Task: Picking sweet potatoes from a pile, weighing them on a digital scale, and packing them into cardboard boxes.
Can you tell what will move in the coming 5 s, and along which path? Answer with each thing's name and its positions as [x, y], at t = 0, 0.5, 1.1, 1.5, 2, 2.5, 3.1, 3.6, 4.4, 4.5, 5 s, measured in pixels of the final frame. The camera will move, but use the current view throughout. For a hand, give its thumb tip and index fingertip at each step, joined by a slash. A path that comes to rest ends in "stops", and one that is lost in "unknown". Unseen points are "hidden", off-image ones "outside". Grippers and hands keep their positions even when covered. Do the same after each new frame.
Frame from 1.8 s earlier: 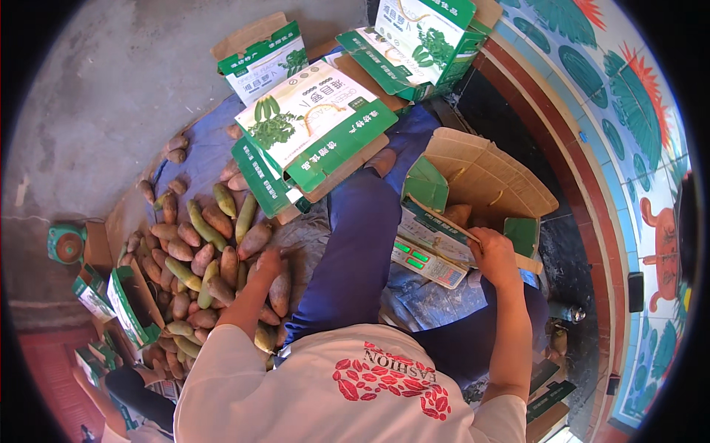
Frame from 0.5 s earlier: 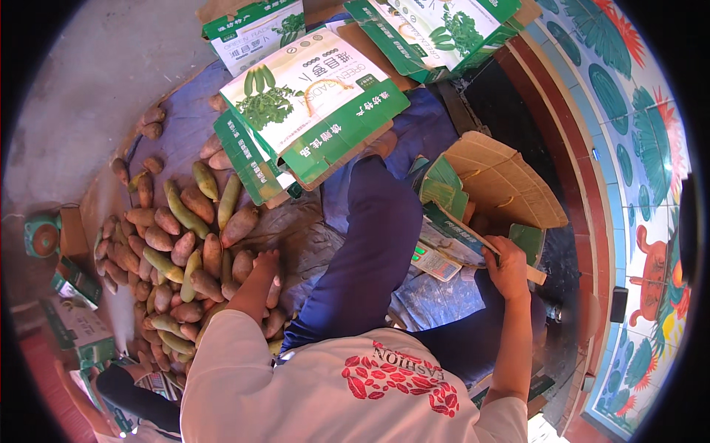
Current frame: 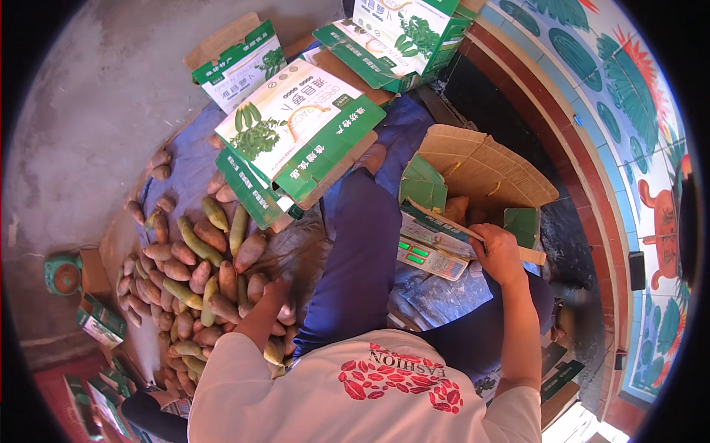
large brown sweet potato: [286, 308] [279, 254] [360, 153] [479, 195] [442, 195] [415, 194] stops
left hand: [285, 314]/[285, 287] [281, 267]/[258, 241] [337, 177]/[305, 128] [462, 204]/[485, 164] [420, 204]/[445, 195] [407, 162]/[412, 148] [279, 264]/[274, 263] [288, 290]/[286, 288] [281, 300]/[277, 294] [280, 297]/[276, 292] [279, 292]/[273, 289]

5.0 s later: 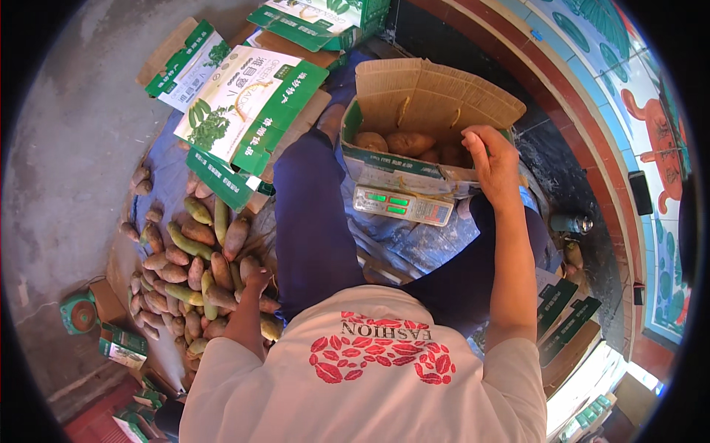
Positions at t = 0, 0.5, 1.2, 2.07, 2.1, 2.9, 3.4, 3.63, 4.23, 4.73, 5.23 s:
reddish-brown sweet potato: hidden hidden hidden hidden hidden [237, 305] [220, 277] [198, 223] [375, 116] [406, 143] [406, 143]
left hand: [273, 272]/[268, 270] [269, 277]/[261, 271] [271, 286]/[255, 273] [237, 300]/[221, 288] [234, 300]/[219, 288] [235, 308]/[221, 298] [224, 284]/[201, 271] [198, 238]/[173, 228] [381, 110]/[354, 84] [243, 139]/[236, 118] [248, 266]/[243, 263]
right hand: [467, 136]/[468, 135] [459, 138]/[462, 137] [446, 155]/[449, 150] [452, 149]/[455, 145] [452, 149]/[455, 145] [449, 148]/[451, 148] [438, 159]/[441, 156] [447, 154]/[451, 149] [474, 144]/[479, 147] [463, 146]/[470, 149] [451, 146]/[457, 146]

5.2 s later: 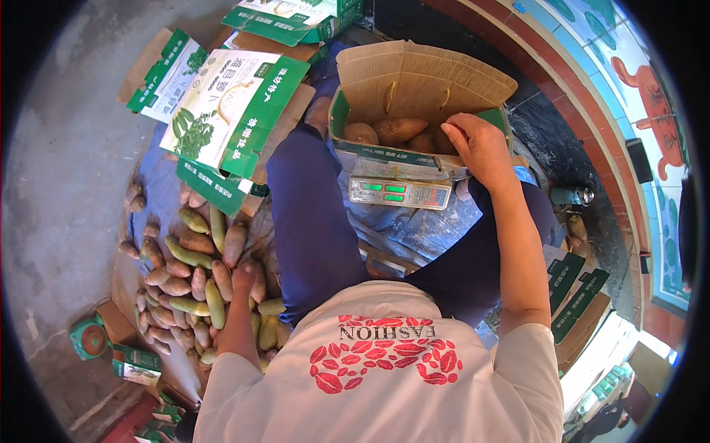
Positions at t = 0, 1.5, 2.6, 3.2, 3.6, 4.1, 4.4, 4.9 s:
long yellow-green sweet potato: [272, 307] [272, 307] [273, 247] [270, 248] stops
left hand: [256, 265]/[251, 262] [304, 304]/[304, 293] [273, 255]/[260, 247] [276, 250]/[268, 243] [278, 256]/[265, 241] [277, 252]/[263, 240] [277, 255]/[264, 241] [271, 253]/[263, 249]

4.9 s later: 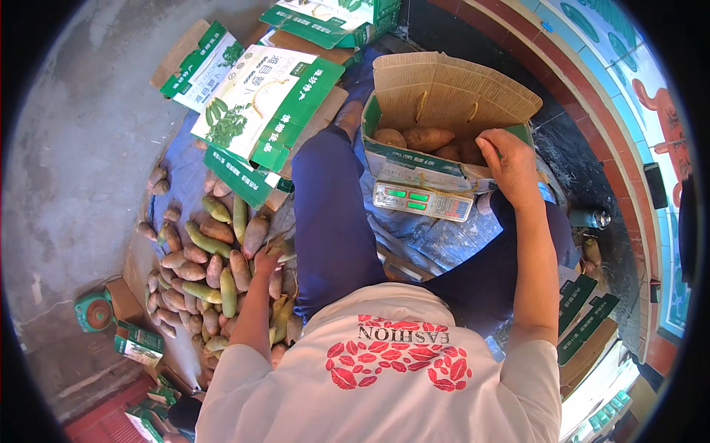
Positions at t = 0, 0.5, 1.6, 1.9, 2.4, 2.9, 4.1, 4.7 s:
long yellow-green sweet potato: [282, 250] [219, 191] [425, 127] stops
left hand: [284, 252]/[277, 248] [208, 221]/[200, 208] [379, 113]/[387, 86] [270, 132]/[270, 115] [270, 253]/[268, 247] [298, 284]/[295, 280] [256, 171]/[256, 158] [311, 123]/[318, 99]
right hand: [481, 142]/[485, 140] [495, 133]/[499, 133] [494, 133]/[498, 133] [496, 132]/[501, 138] [491, 132]/[495, 130] [491, 132]/[495, 132] [541, 134]/[544, 137] [502, 110]/[506, 116]

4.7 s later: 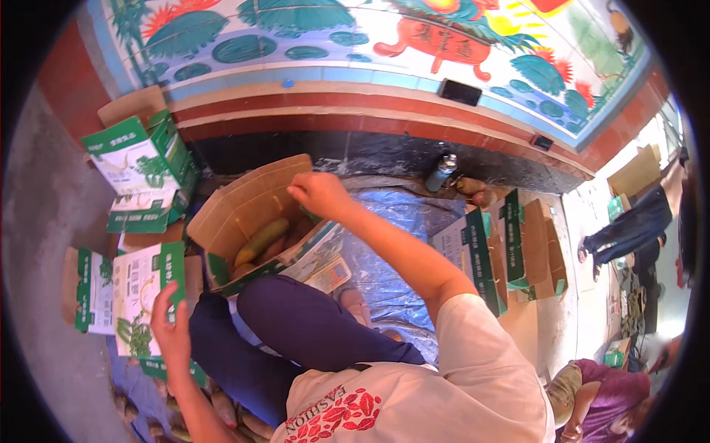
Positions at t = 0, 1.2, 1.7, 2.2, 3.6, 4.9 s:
green and white cardboard box: [264, 230] [303, 233] [418, 262] [432, 297] [435, 302] [421, 287]
green and white cardboard box: [472, 260] [472, 260] [472, 260] [472, 260] [472, 260] [423, 208]
long yellow-green sweet potato: [262, 240] [262, 240] [262, 240] [262, 240] [425, 315] [421, 304]
left hand: [182, 306]/[174, 286] [265, 276]/[259, 277] [361, 276]/[358, 273] [392, 262]/[395, 260] [247, 272]/[247, 263] [226, 254]/[224, 243]
right hand: [290, 190]/[298, 190] [315, 192]/[322, 189] [444, 236]/[449, 239] [471, 285]/[475, 287] [432, 321]/[437, 312] [441, 199]/[443, 191]

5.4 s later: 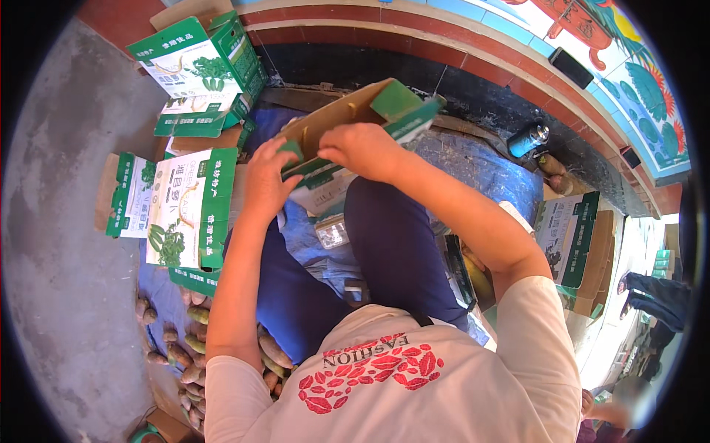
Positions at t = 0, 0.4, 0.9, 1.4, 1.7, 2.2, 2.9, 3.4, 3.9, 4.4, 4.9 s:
green and white cardboard box: [479, 271] [479, 271] [495, 267] [506, 268] [512, 293] [524, 341] [504, 322] stops
green and white cardboard box: [353, 150] [341, 142] [342, 144] [345, 142] [339, 147] [340, 147] [341, 148] [331, 147] [339, 154] [343, 157] [331, 162]
left hand: [297, 173]/[291, 148] [276, 174]/[276, 169] [277, 188]/[275, 182] [275, 185]/[274, 178] [269, 185]/[268, 177] [270, 182]/[269, 174] [287, 181]/[286, 172] [287, 187]/[287, 179] [291, 197]/[289, 190] [287, 208]/[287, 198] [220, 277]/[218, 273]
right hand: [336, 147]/[337, 141] [460, 118]/[456, 121] [419, 227]/[426, 223] [435, 243]/[444, 235] [452, 273]/[458, 264] [480, 327]/[485, 320] [479, 135]/[481, 126] [383, 154]/[377, 134] [396, 166]/[399, 159] [400, 169]/[398, 166] [385, 171]/[378, 156]

